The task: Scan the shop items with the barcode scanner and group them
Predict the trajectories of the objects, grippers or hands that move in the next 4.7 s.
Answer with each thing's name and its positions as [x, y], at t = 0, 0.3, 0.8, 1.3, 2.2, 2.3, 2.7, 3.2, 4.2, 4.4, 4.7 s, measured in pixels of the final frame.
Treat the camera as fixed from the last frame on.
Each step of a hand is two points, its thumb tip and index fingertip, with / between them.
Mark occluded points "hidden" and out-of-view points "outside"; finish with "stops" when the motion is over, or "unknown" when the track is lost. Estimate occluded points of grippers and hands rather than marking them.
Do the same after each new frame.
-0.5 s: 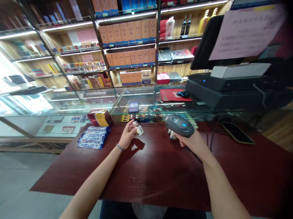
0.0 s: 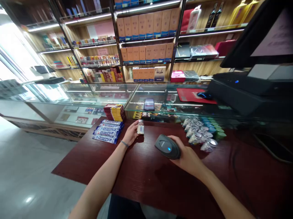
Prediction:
dark gray barcode scanner: [168, 148] [169, 149] [171, 144] [172, 144] [175, 143] [176, 143] [197, 134] [249, 131] [225, 129] [195, 135] [167, 150]
small pale yellow candy bottle: [141, 128] [140, 127] [132, 124] [130, 119] [131, 116] stops
small pale yellow candy bottle: [194, 139] [194, 139] [194, 139] [194, 139] [194, 139] [194, 139] [194, 139] [194, 139] [159, 129] [140, 128] [137, 127]
left hand: [139, 125]/[140, 121] [139, 125]/[139, 120] [135, 125]/[131, 118] [132, 121]/[131, 115] [133, 118]/[129, 110] [134, 118]/[129, 110] [141, 118]/[137, 111] [194, 139]/[189, 125] [158, 128]/[153, 120] [139, 126]/[138, 120] [136, 125]/[136, 120]
right hand: [170, 156]/[168, 138] [169, 157]/[170, 150] [171, 153]/[171, 143] [172, 153]/[172, 144] [174, 150]/[173, 143] [174, 150]/[174, 143] [190, 139]/[191, 137] [235, 136]/[242, 144] [212, 134]/[217, 137] [188, 142]/[192, 133] [172, 159]/[168, 142]

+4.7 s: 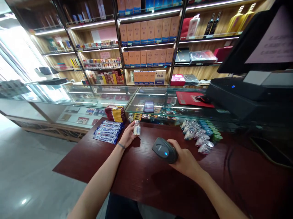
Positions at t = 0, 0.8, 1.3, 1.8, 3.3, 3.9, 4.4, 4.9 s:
dark gray barcode scanner: [165, 151] [168, 149] [170, 148] [172, 147] [259, 137] [247, 135] [197, 136] [165, 152]
small pale yellow candy bottle: [137, 128] [133, 125] [130, 123] [130, 120] stops
small pink candy bottle: [206, 147] [206, 147] [206, 147] [206, 147] [206, 147] [194, 141] [143, 127] [138, 127]
left hand: [135, 126]/[136, 121] [134, 126]/[131, 119] [131, 127]/[130, 121] [132, 123]/[131, 118] [211, 154]/[204, 137] [199, 145]/[192, 137] [142, 126]/[140, 119] [137, 125]/[137, 120]
right hand: [170, 159]/[166, 143] [170, 157]/[169, 147] [171, 155]/[170, 145] [173, 154]/[171, 144] [245, 143]/[252, 142] [235, 141]/[241, 141] [190, 144]/[194, 133] [171, 159]/[168, 151]

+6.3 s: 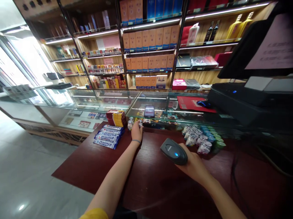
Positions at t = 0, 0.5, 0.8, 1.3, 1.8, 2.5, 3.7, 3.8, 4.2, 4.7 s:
dark gray barcode scanner: [174, 152] [179, 150] [182, 149] [219, 139] [266, 143] [247, 141] [170, 156] [171, 154] [173, 153] [175, 151]
small pink candy bottle: [205, 148] [205, 148] [205, 148] [205, 148] [206, 146] [178, 142] [142, 133] [142, 131] [135, 130] [139, 126]
left hand: [142, 126]/[140, 120] [141, 126]/[140, 119] [143, 127]/[140, 118] [154, 126]/[152, 120] [209, 155]/[209, 139] [183, 147]/[180, 137] [141, 132]/[141, 125] [140, 132]/[138, 124] [137, 133]/[134, 126] [140, 130]/[139, 124]
right hand: [176, 160]/[175, 151] [179, 158]/[179, 148] [181, 155]/[181, 146] [210, 144]/[213, 138] [249, 148]/[255, 153] [232, 146]/[236, 146] [173, 165]/[171, 152] [174, 163]/[172, 152] [175, 162]/[174, 151] [178, 162]/[176, 150]

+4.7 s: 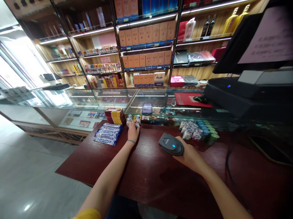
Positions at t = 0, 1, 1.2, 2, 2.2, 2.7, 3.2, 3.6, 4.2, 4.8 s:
dark gray barcode scanner: [171, 145] [176, 142] [188, 134] [241, 131] [239, 130] [208, 133] [161, 154] [161, 156] [164, 153] [165, 152]
small pale yellow candy bottle: [187, 134] [187, 134] [187, 134] [187, 134] [189, 134] [155, 131] [137, 132] [137, 132] [127, 128] [128, 126]
left hand: [138, 127]/[137, 121] [141, 125]/[137, 117] [144, 125]/[139, 117] [194, 140]/[191, 129] [193, 138]/[192, 130] [155, 130]/[151, 121] [136, 131]/[135, 124] [135, 131]/[135, 124] [128, 131]/[127, 125] [129, 129]/[128, 123]
right hand: [174, 154]/[173, 143] [177, 150]/[176, 140] [186, 142]/[187, 131] [228, 135]/[234, 134] [227, 135]/[234, 134] [200, 136]/[205, 132] [167, 161]/[162, 145] [170, 162]/[163, 152] [171, 160]/[165, 149] [172, 158]/[166, 148]

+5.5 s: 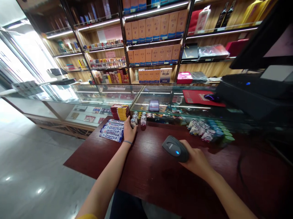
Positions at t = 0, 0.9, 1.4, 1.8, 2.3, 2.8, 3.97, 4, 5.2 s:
dark gray barcode scanner: [175, 149] [268, 137] [277, 137] [257, 135] [190, 143] [173, 155] [182, 147] [182, 147] [185, 146]
small pink candy bottle: [208, 135] [208, 135] [211, 135] [185, 130] [148, 132] [145, 130] [143, 125] stops
left hand: [136, 125]/[130, 116] [203, 138]/[198, 125] [215, 142]/[216, 133] [189, 135]/[187, 125] [147, 131]/[146, 122] [144, 130]/[143, 122] [144, 128]/[143, 123] [144, 128]/[143, 123] [145, 127]/[144, 119]
right hand: [181, 156]/[176, 146] [251, 141]/[262, 139] [257, 141]/[265, 140] [241, 139]/[249, 139] [190, 152]/[190, 136] [180, 163]/[176, 155] [185, 156]/[182, 144] [185, 155]/[183, 144] [185, 153]/[186, 143]

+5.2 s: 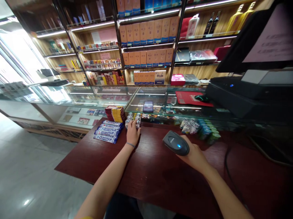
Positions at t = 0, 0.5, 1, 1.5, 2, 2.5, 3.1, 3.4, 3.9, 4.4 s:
dark gray barcode scanner: [176, 144] [209, 129] [246, 131] [237, 130] [187, 136] [161, 155] [165, 151] [166, 151] stops
small pale yellow candy bottle: [186, 128] [186, 128] [188, 127] [181, 125] [143, 131] [137, 132] [130, 128] [125, 129] stops
left hand: [139, 128]/[138, 120] [162, 128]/[161, 120] [192, 132]/[190, 122] [187, 130]/[183, 121] [142, 130]/[140, 122] [136, 131]/[136, 124] [133, 130]/[127, 121] [129, 131]/[124, 126] stops
right hand: [176, 151]/[177, 141] [203, 136]/[208, 129] [232, 134]/[237, 133] [224, 134]/[231, 134] [184, 144]/[187, 131] [168, 162]/[164, 152] [169, 158]/[166, 148] stops

